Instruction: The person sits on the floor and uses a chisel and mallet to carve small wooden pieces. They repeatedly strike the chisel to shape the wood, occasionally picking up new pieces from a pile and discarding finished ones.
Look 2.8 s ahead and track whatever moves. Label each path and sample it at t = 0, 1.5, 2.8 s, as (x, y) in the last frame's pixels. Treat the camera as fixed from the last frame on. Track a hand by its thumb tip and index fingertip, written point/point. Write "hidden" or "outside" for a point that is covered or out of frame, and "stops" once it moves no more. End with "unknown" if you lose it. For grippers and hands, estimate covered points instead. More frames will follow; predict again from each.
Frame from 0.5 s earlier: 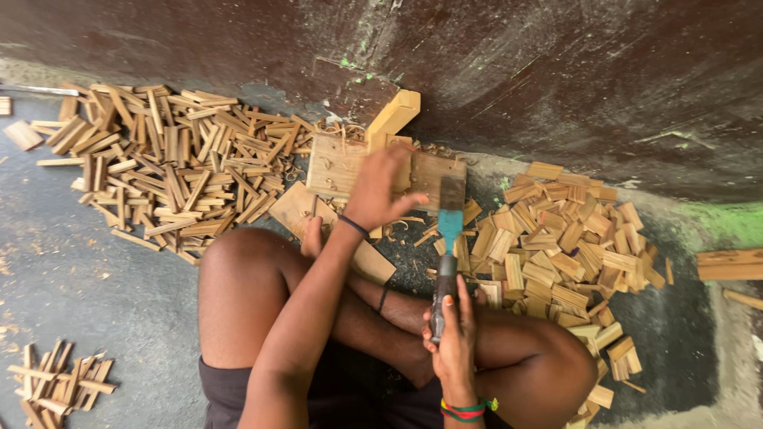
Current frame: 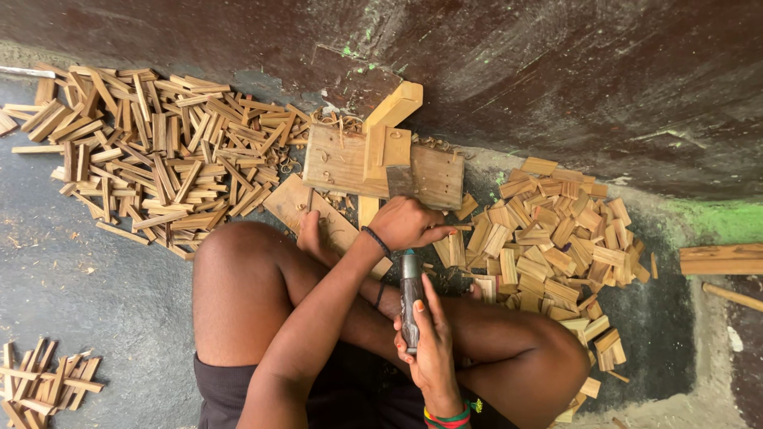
chisel with teal blade and dark handle: (409, 260) (394, 239) (403, 221)
left hand: (451, 233)/(434, 229) (435, 201)/(412, 203) (406, 193)/(398, 179)
right hand: (420, 302)/(422, 275) (392, 275)/(407, 252) (422, 254)/(416, 231)

